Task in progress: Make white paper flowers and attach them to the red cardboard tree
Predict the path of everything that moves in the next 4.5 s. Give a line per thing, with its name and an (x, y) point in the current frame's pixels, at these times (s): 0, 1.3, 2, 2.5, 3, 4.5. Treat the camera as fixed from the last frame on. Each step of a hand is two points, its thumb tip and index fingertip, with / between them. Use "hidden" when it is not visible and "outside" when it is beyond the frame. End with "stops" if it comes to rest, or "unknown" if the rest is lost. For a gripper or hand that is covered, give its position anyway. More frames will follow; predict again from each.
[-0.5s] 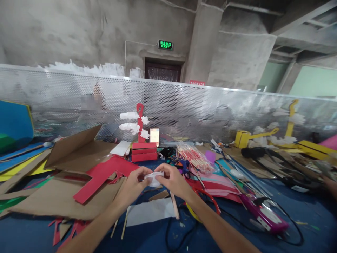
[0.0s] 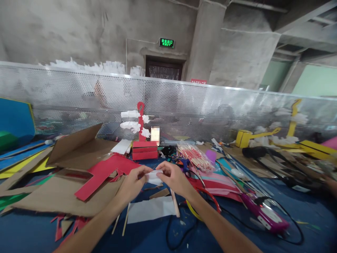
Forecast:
right hand: (158, 175)/(157, 172) (154, 180)/(151, 179) (156, 175)/(154, 174) (158, 172)/(155, 173) (156, 176)/(154, 174) (156, 177)/(155, 179)

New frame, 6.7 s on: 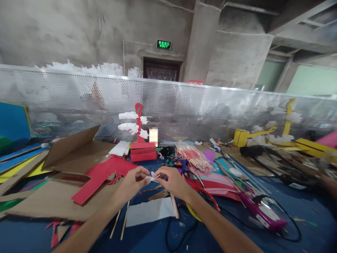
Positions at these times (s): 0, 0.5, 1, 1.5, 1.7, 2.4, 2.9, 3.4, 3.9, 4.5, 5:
white paper sheet: (151, 211) (151, 211) (151, 211) (151, 211) (151, 211) (150, 214) (147, 192) (153, 175) (148, 171) (139, 167) (143, 166)
yellow-handled scissors: (192, 211) (192, 211) (192, 211) (192, 211) (192, 211) (192, 211) (192, 211) (192, 211) (192, 211) (192, 211) (193, 199)
left hand: (151, 178)/(149, 175) (151, 179)/(149, 176) (150, 178)/(148, 175) (149, 179)/(147, 175) (149, 178)/(148, 175) (150, 215)/(149, 206) (149, 189)/(148, 187) (143, 168)/(142, 157) (153, 179)/(157, 169) (148, 173)/(148, 170) (144, 169)/(145, 165)
right hand: (154, 179)/(154, 180) (156, 178)/(155, 184) (157, 176)/(157, 178) (156, 180)/(158, 184) (158, 181)/(158, 183) (162, 177)/(162, 176) (158, 192)/(153, 180) (162, 175)/(161, 172) (158, 172)/(158, 168) (175, 173)/(177, 171) (196, 204)/(193, 190)

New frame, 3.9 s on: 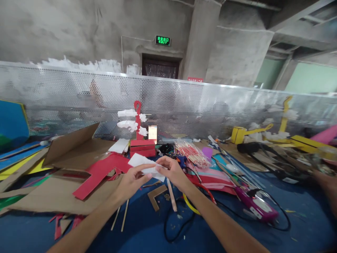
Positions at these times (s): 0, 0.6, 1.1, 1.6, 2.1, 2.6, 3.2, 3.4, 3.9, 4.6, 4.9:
white paper sheet: (147, 167) (138, 163) (143, 162) (137, 159) (131, 155) (131, 154) (134, 156) (133, 156) (135, 157) stops
yellow-handled scissors: (189, 200) (189, 200) (190, 192) (182, 175) (171, 175) (174, 175) (167, 176) (166, 176) (164, 176) (166, 176) (167, 175)
left hand: (152, 175)/(156, 165) (147, 169)/(147, 166) (143, 165)/(144, 161) (139, 162)/(140, 154) (135, 158)/(133, 149) (134, 157)/(131, 149) (138, 160)/(136, 152) (138, 162)/(136, 153) (139, 162)/(137, 152) (135, 159)/(138, 153) (137, 162)/(139, 154)
right hand: (157, 168)/(157, 164) (174, 168)/(175, 167) (194, 198)/(191, 185) (185, 180)/(177, 169) (173, 179)/(165, 170) (175, 184)/(167, 172) (166, 185)/(162, 173) (165, 184)/(162, 173) (163, 183)/(162, 175) (165, 181)/(164, 175) (167, 183)/(164, 175)

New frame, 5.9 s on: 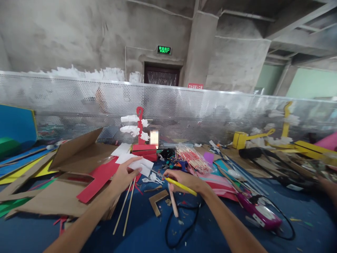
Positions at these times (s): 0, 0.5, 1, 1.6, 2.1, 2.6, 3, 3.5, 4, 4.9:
white paper sheet: (140, 165) (142, 167) (141, 166) (141, 167) (141, 168) (142, 169) (142, 170) (142, 171) (143, 171) (145, 175)

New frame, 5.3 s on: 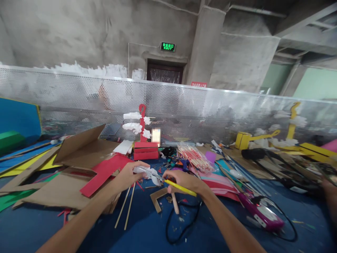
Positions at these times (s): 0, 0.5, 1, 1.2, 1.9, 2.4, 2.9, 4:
white paper sheet: (147, 173) (147, 173) (146, 177) (147, 177) (146, 174) (148, 196) (152, 176) (156, 178)
yellow-handled scissors: (167, 181) (169, 181) (168, 183) (167, 184) (183, 183) (186, 189) (188, 193) (188, 202)
left hand: (147, 175)/(149, 168) (145, 173)/(151, 167) (145, 180)/(150, 174) (144, 180)/(150, 173) (143, 181)/(148, 172) (145, 189)/(150, 189) (151, 172)/(150, 168) (154, 178)/(154, 171)
right hand: (166, 193)/(164, 183) (166, 192)/(165, 183) (169, 197)/(165, 185) (168, 196)/(165, 186) (184, 193)/(178, 182) (191, 194)/(189, 186) (187, 189)/(187, 186) (162, 175)/(159, 175)

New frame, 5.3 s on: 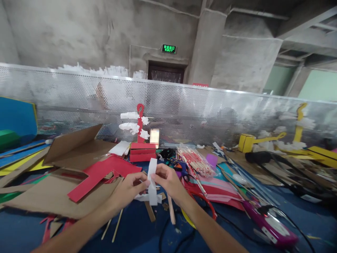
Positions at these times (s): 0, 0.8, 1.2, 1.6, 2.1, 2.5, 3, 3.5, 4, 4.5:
white paper sheet: (152, 181) (146, 166) (146, 168) (146, 169) (143, 170) (144, 168) (143, 170) (142, 168) stops
left hand: (151, 182)/(148, 188) (144, 163)/(142, 167) (146, 165)/(143, 169) (146, 164)/(141, 170) (145, 165)/(142, 169) (146, 166)/(143, 169) (146, 166)/(141, 167) (144, 162)/(141, 161) stops
right hand: (152, 176)/(152, 173) (145, 162)/(150, 159) (145, 166)/(150, 162) (145, 165)/(148, 163) (143, 170)/(146, 167) (143, 169)/(146, 166) (144, 168)/(146, 168) (146, 164)/(146, 167) (147, 167)/(146, 169) (147, 167)/(147, 168)

